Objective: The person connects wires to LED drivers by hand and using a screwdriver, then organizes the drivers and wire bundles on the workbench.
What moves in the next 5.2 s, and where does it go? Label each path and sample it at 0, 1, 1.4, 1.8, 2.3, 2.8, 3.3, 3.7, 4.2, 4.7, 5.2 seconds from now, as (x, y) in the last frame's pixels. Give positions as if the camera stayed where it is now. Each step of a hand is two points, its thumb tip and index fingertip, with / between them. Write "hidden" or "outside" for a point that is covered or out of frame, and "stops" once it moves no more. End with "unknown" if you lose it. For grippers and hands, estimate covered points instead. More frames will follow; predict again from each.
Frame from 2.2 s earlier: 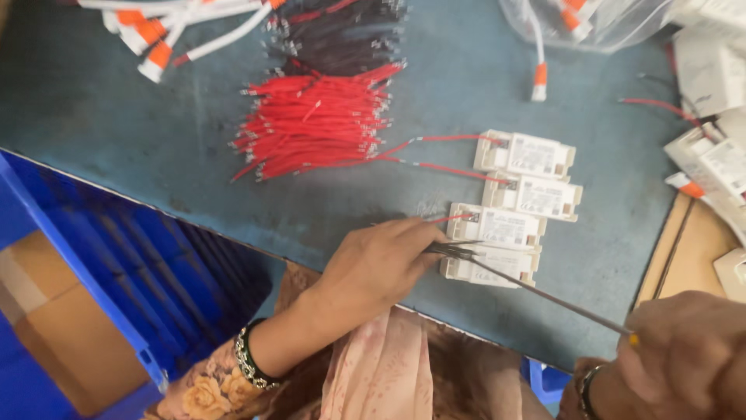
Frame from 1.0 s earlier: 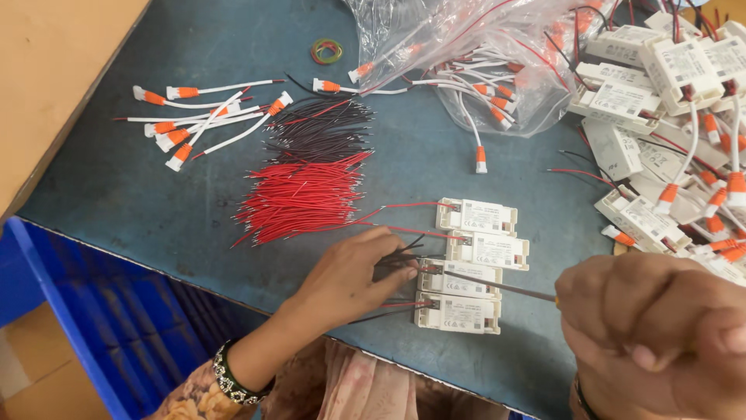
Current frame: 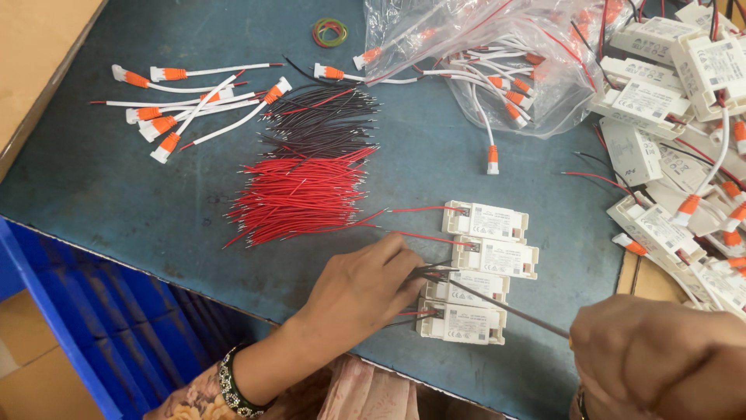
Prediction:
yellow-handled screwdriver: (548, 327) (518, 330) (668, 326) (644, 312) (601, 296) (590, 301) (566, 282) (567, 277) (621, 294) (588, 230) (579, 225)
small bunch of black wires: (424, 272) (422, 272) (391, 235) (459, 242) (446, 242) (447, 245) (448, 251) (437, 242) (447, 224) (433, 197) (431, 197)
left hand: (420, 288)/(411, 270) (424, 288)/(412, 273) (390, 245)/(394, 232) (460, 252)/(462, 236) (452, 253)/(443, 239) (451, 254)/(440, 241) (446, 262)/(443, 245) (448, 259)/(447, 245) (427, 236)/(446, 214) (441, 207)/(444, 194) (446, 210)/(438, 202)
right hand: outside/(677, 409) outside/(624, 419) outside outside outside/(693, 350) outside/(664, 364) (724, 359)/(670, 374) (715, 319)/(659, 340) outside/(720, 330) outside/(685, 253) outside/(689, 260)

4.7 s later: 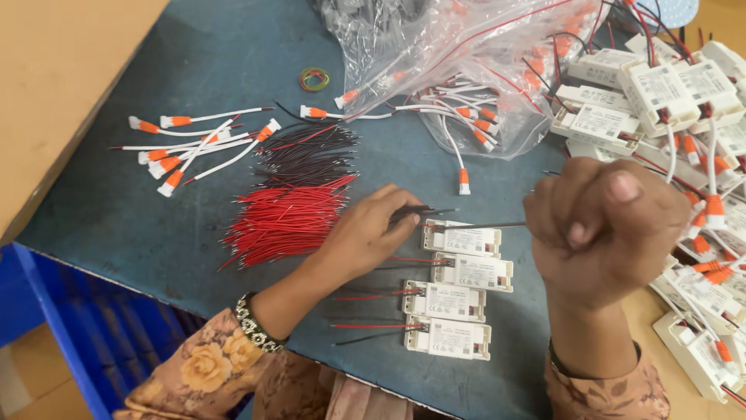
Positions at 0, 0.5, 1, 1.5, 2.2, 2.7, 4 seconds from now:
yellow-handled screwdriver: (519, 224) (520, 224) (516, 226) (496, 219) (646, 337) (661, 406) (664, 392)
small bunch of black wires: (408, 211) (406, 211) (409, 214) (412, 213) (400, 201) (334, 196) (347, 186)
left hand: (415, 219)/(419, 208) (419, 222)/(413, 215) (417, 223)/(410, 214) (418, 221)/(409, 211) (400, 206)/(401, 210) (346, 206)/(333, 197) (375, 216)/(372, 175)
right hand: (635, 185)/(597, 240) (643, 203)/(608, 247) (635, 221)/(602, 261) (602, 237)/(575, 279) outside outside outside

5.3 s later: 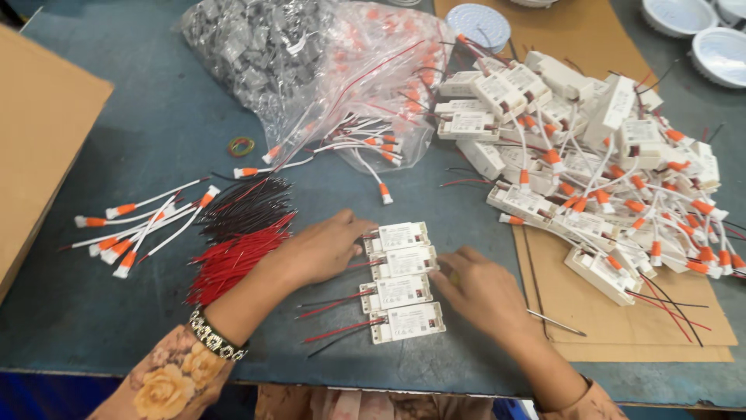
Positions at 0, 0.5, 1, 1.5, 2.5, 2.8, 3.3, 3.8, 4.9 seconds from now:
yellow-handled screwdriver: (530, 312) (540, 369) (522, 384) (495, 277) (543, 255) (558, 247) (565, 243) (577, 242) (569, 244)
white LED driver: (396, 237) (398, 241) (376, 244) (366, 283) (417, 334) stops
white LED driver: (403, 262) (403, 262) (385, 271) (388, 271) (428, 307) stops
white LED driver: (396, 293) (396, 293) (393, 298) (408, 264) (430, 278) stops
white LED driver: (407, 322) (407, 322) (416, 318) (429, 253) stops
bunch of white cables with orange connectors: hidden hidden hidden hidden (374, 143) (374, 143) (362, 145) (372, 133) (366, 187)
left hand: (360, 252)/(377, 228) (378, 245)/(385, 213) (372, 262)/(380, 227) (342, 304)/(362, 276) (389, 232)/(379, 220) (369, 149)/(372, 143) (348, 154)/(341, 131) (362, 129)/(361, 124) (412, 169)/(414, 139)
right hand: (435, 274)/(441, 261) (434, 386)/(444, 363) (419, 377)/(425, 335) (446, 282)/(453, 261) (548, 225)/(544, 227) (606, 217)/(596, 238) (610, 207)/(612, 232) (657, 193)/(626, 238) (641, 199)/(617, 238)

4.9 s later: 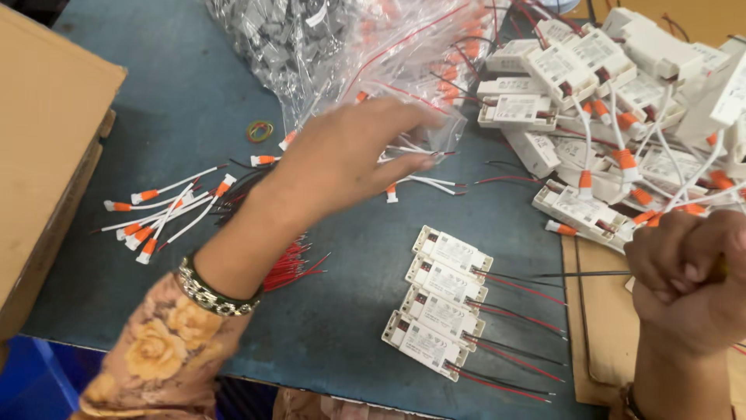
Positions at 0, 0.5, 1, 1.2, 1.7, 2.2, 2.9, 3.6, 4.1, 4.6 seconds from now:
yellow-handled screwdriver: (620, 273) (597, 265) (615, 275) (512, 272) (487, 269) (488, 225) (474, 223) (460, 230) (456, 244) (461, 260)
white cable with orange connector: (414, 150) (406, 155) (404, 192) (391, 265) (395, 258) (397, 241) (394, 234) (391, 230) (386, 252) (372, 284)
left hand: (421, 168)/(426, 130) (421, 183)/(423, 180) (426, 200)/(427, 187) (415, 263)/(420, 251) (415, 263)/(414, 251) (410, 243)/(415, 242) (414, 239)/(421, 233) (406, 229)/(411, 229) (407, 248)/(404, 252) (395, 268)/(400, 277)
right hand: (741, 229)/(692, 274) (706, 214)/(667, 263) (567, 232)/(565, 226) (460, 265)/(461, 246) (439, 261)/(444, 251) (445, 234)/(450, 229) (430, 229)/(430, 221) (424, 233)/(432, 231) (416, 248)/(422, 241) (420, 282)/(411, 267)

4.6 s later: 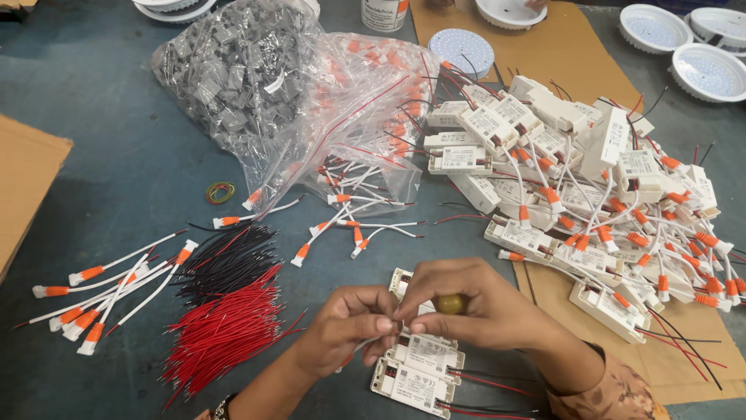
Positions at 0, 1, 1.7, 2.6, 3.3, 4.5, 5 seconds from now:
yellow-handled screwdriver: (448, 304) (473, 267) (433, 281) (434, 285) (535, 268) (506, 392) (478, 375)
white cable with orange connector: (366, 342) (360, 286) (361, 296) (353, 322) (355, 280) (355, 336) (391, 360)
left hand: (384, 322)/(388, 329) (380, 290)/(383, 286) (386, 297)/(386, 284) (377, 290)/(385, 302) (372, 281)/(378, 279) (378, 338)/(383, 337) (410, 365)/(414, 365)
right hand: (414, 332)/(404, 319) (433, 272)/(430, 265) (399, 290)/(396, 280) (396, 296)/(401, 291) (482, 256)/(490, 252) (438, 394)/(435, 358) (435, 371)/(435, 359)

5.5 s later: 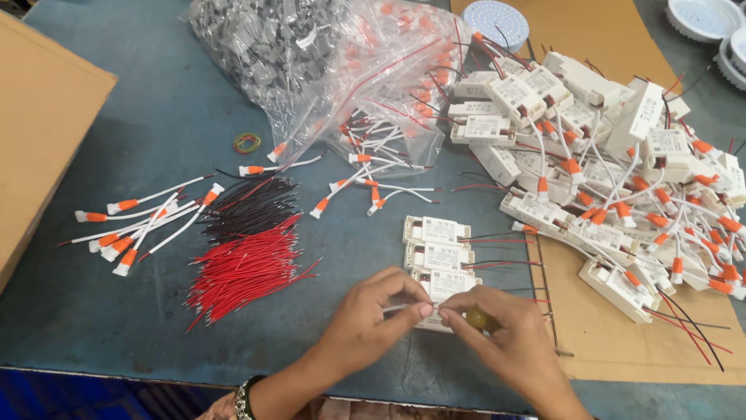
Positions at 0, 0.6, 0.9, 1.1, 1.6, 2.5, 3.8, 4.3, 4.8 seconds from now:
yellow-handled screwdriver: (485, 322) (595, 332) (562, 336) (533, 326) (503, 317) (530, 334) (536, 347) (482, 334) (515, 334)
white cable with orange connector: (400, 307) (361, 307) (365, 321) (368, 322) stops
left hand: (427, 311)/(424, 307) (401, 304)/(394, 302) (408, 318)/(401, 315) (412, 320)/(405, 317) (413, 322)/(408, 317) (413, 317)/(407, 311) (411, 318)/(405, 312) (412, 322)/(405, 316) (416, 324)/(411, 316)
right hand: (449, 318)/(449, 309) (620, 325)/(614, 328) (675, 347)/(666, 372) (652, 331)/(641, 362) (622, 319)/(595, 325) (604, 350)/(621, 368) (592, 374)/(618, 389) (554, 373)/(566, 367) (619, 381)/(617, 385)

